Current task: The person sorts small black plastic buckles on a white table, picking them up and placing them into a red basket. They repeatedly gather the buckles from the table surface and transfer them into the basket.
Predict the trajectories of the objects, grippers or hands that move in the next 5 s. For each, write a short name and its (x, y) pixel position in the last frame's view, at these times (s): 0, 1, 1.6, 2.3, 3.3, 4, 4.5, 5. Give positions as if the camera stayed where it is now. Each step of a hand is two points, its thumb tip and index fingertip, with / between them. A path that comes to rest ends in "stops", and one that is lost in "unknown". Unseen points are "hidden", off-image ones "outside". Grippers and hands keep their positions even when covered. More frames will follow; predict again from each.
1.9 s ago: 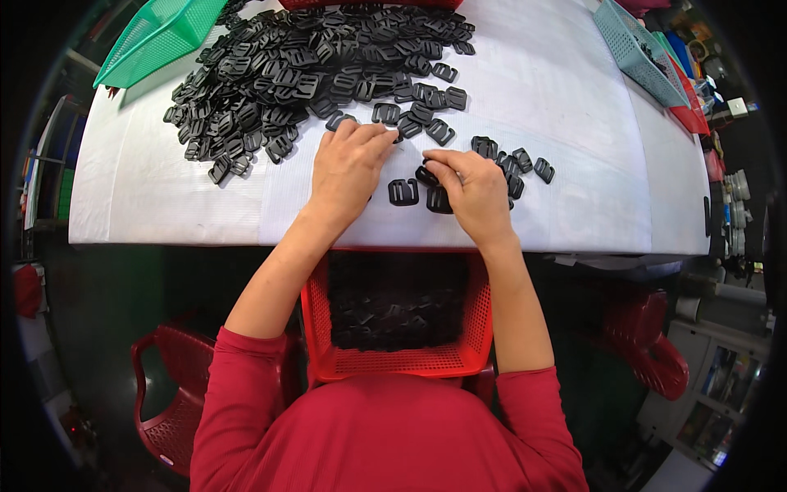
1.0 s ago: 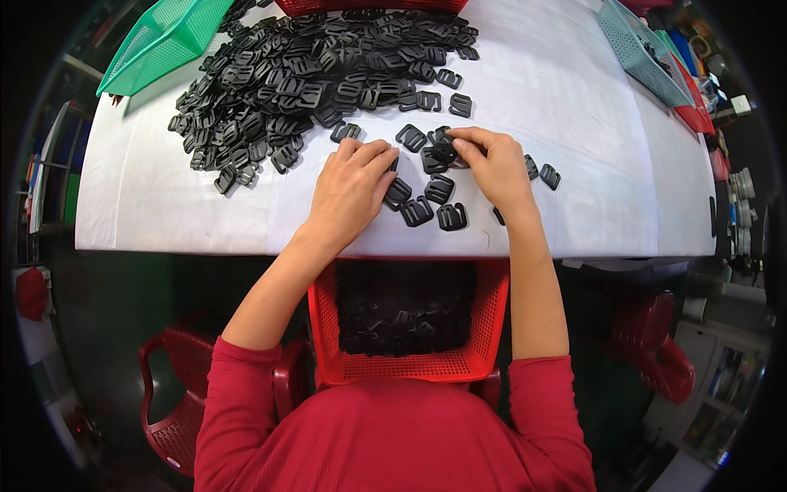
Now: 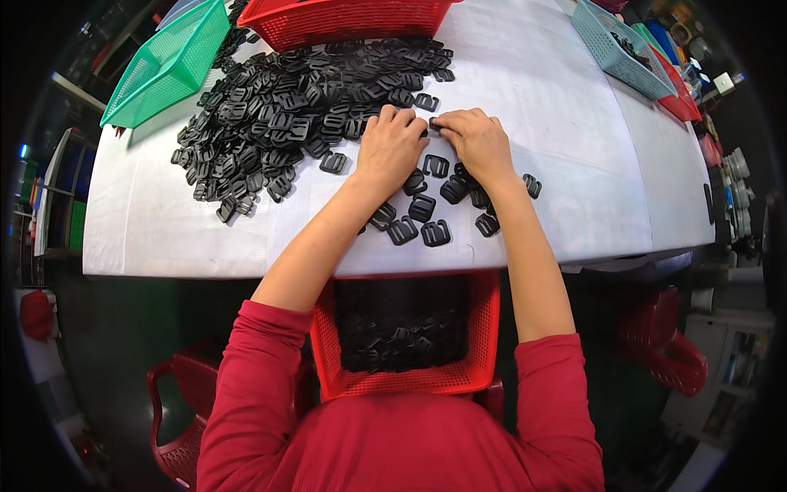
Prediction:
black plastic buckle: (437, 124) (415, 137) hidden hidden hidden hidden hidden hidden
left hand: (426, 140)/(424, 126) (344, 173)/(343, 156) (376, 197)/(378, 163) (386, 196)/(391, 154) (460, 196)/(468, 179) (463, 213)/(471, 196) (460, 167)/(461, 149) (428, 180)/(423, 142)
right hand: (445, 134)/(440, 123) (420, 128)/(421, 124) (424, 233)/(443, 197) (394, 192)/(413, 156) (513, 212)/(515, 194) (508, 192)/(508, 177) (527, 187)/(529, 173) (465, 152)/(468, 122)

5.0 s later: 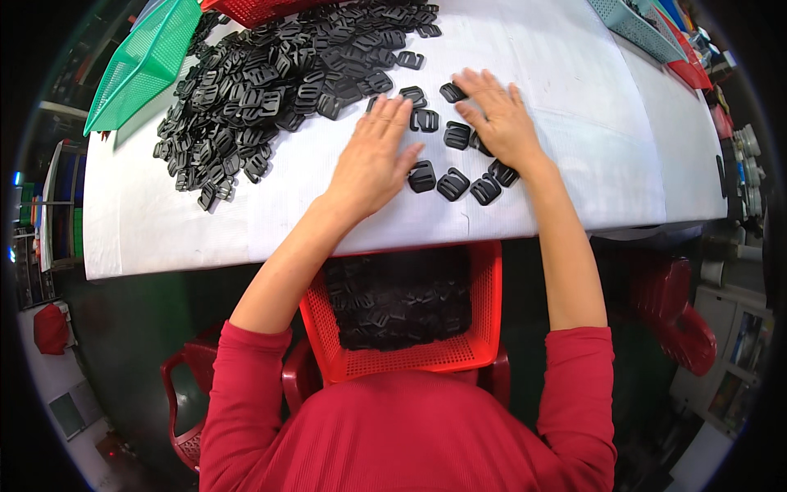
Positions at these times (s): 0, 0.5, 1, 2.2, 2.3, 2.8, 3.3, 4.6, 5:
black plastic buckle: hidden hidden hidden (390, 195) (389, 193) (376, 215) (376, 215) hidden hidden
left hand: (414, 145)/(407, 105) (400, 261)/(407, 217) (362, 182)/(369, 156) (396, 211)/(401, 179) (393, 213)/(396, 184) (371, 175)/(376, 155) (351, 147)/(354, 128) (419, 273)/(441, 253) (420, 132)/(421, 113)
right hand: (455, 112)/(457, 80) (412, 223)/(410, 184) (433, 25)/(432, 19) (467, 172)/(473, 143) (444, 189)/(447, 158) (409, 171)/(410, 156) (399, 142)/(392, 121) (481, 174)/(472, 141) (441, 160)/(457, 123)

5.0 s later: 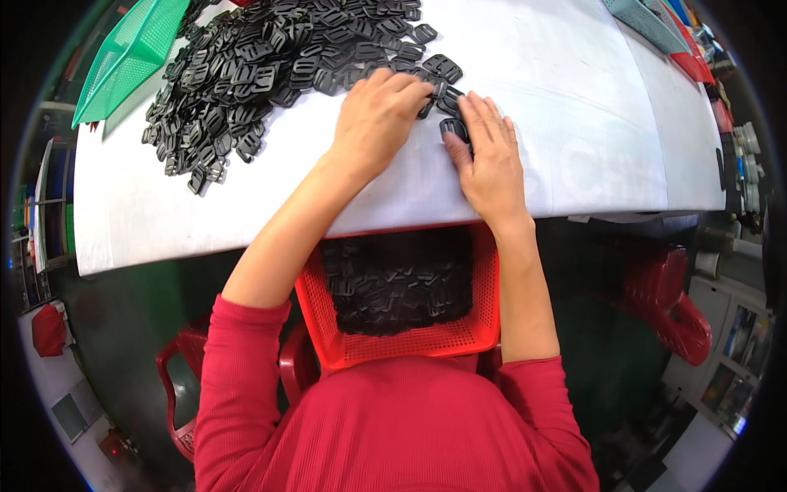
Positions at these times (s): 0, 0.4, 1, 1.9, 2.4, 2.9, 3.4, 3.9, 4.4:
black plastic buckle: hidden hidden hidden hidden hidden (347, 125) (354, 134) (354, 134) (365, 144)
left hand: (427, 108)/(428, 88) (391, 111)/(392, 98) (361, 102)/(363, 89) (400, 127)/(406, 106) (374, 108)/(380, 78) (353, 126)/(351, 105) (351, 112)/(353, 81) (340, 126)/(344, 103) (376, 155)/(365, 101)
right hand: (447, 137)/(465, 101) (418, 106)/(421, 82) (386, 102)/(386, 96) (463, 104)/(461, 88) (451, 92)/(449, 64) (420, 113)/(412, 83) (421, 87)/(414, 74) (452, 60)/(450, 46) (439, 91)/(436, 63)

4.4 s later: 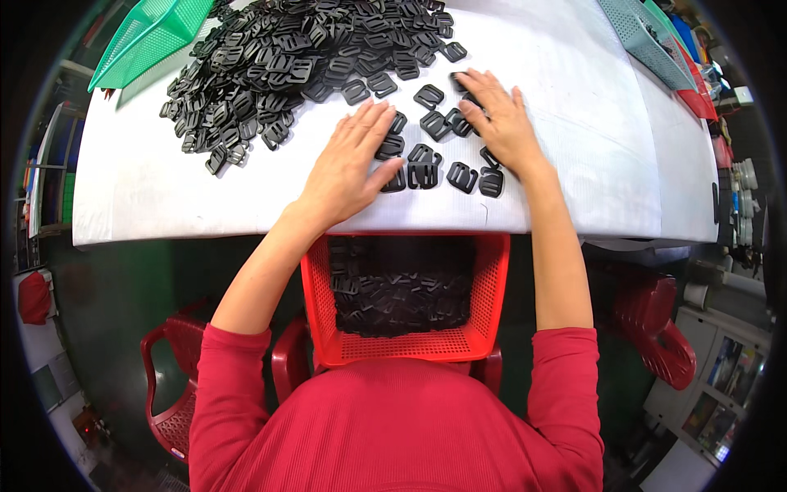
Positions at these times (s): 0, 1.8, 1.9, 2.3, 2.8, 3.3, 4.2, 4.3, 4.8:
black plastic buckle: hidden hidden hidden hidden hidden hidden (443, 103) (460, 91) (469, 88)
left hand: (394, 159)/(390, 107) (384, 162)/(384, 121) (381, 161)/(381, 120) (380, 143)/(385, 124) (364, 133)/(393, 95) (381, 115)/(383, 94) (444, 171)/(453, 144) (446, 171)/(455, 146) (472, 148)/(477, 126)
right hand: (459, 105)/(458, 79) (445, 128)/(444, 118) (451, 131)/(450, 119) (428, 135)/(431, 119) (416, 140)/(418, 124) (398, 90)/(393, 78) (454, 103)/(459, 98) (468, 86)/(470, 82) (518, 116)/(516, 103)

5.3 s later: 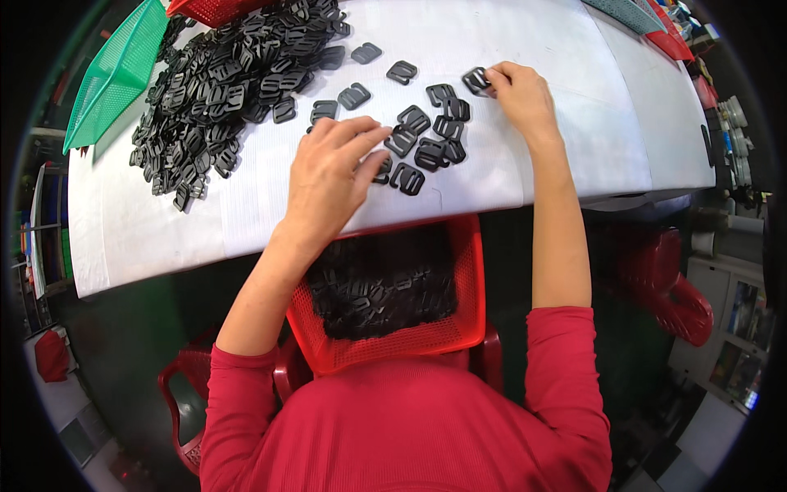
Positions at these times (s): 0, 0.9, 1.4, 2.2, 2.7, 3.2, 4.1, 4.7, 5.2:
black plastic buckle: (476, 81) (492, 78) (492, 78) hidden hidden hidden hidden hidden hidden
black plastic buckle: hidden hidden hidden hidden hidden hidden hidden (369, 119) (399, 161)
left hand: (383, 154)/(391, 131) (392, 127)/(393, 108) (352, 171)/(351, 147) (387, 169)/(343, 94) (378, 273)/(346, 207) (336, 144)/(295, 103) (361, 166)/(358, 131) (341, 172)/(333, 142) (337, 193)/(345, 175)
right hand: (484, 72)/(487, 70) (452, 120)/(452, 102) (450, 143)/(452, 124) (367, 89)/(355, 76) (365, 237)/(357, 213) (347, 17)/outside (406, 103)/(397, 91) (381, 135)/(377, 112) (400, 158)/(408, 144)

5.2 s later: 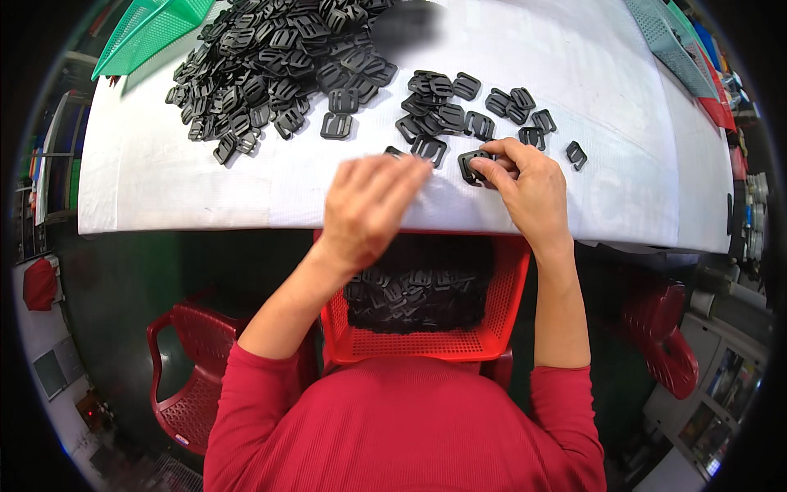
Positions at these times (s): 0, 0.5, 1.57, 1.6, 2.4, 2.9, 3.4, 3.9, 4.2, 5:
black plastic buckle: (476, 167) (477, 166) (477, 166) (477, 166) (464, 165) (506, 176) hidden hidden hidden hidden
black plastic buckle: (575, 155) (575, 155) (575, 155) (575, 155) (575, 155) (575, 155) (575, 155) (575, 155) (577, 149) (606, 142)
left hand: (408, 184)/(424, 168) (404, 155)/(403, 127) (424, 160)/(439, 138) (425, 157)/(438, 135) (425, 146)/(436, 126) (465, 173)/(475, 155) (512, 168)/(518, 155) (512, 111)/(519, 99) (505, 93)/(510, 80) (446, 90)/(457, 76)
right hand: (477, 164)/(486, 153) (451, 96)/(451, 84) (440, 97)/(439, 86) (449, 106)/(448, 91) (469, 186)/(466, 166) (514, 176)/(517, 165) (545, 182)/(547, 169) (542, 152)/(544, 142) (564, 158)/(571, 144) (486, 129)/(488, 111)

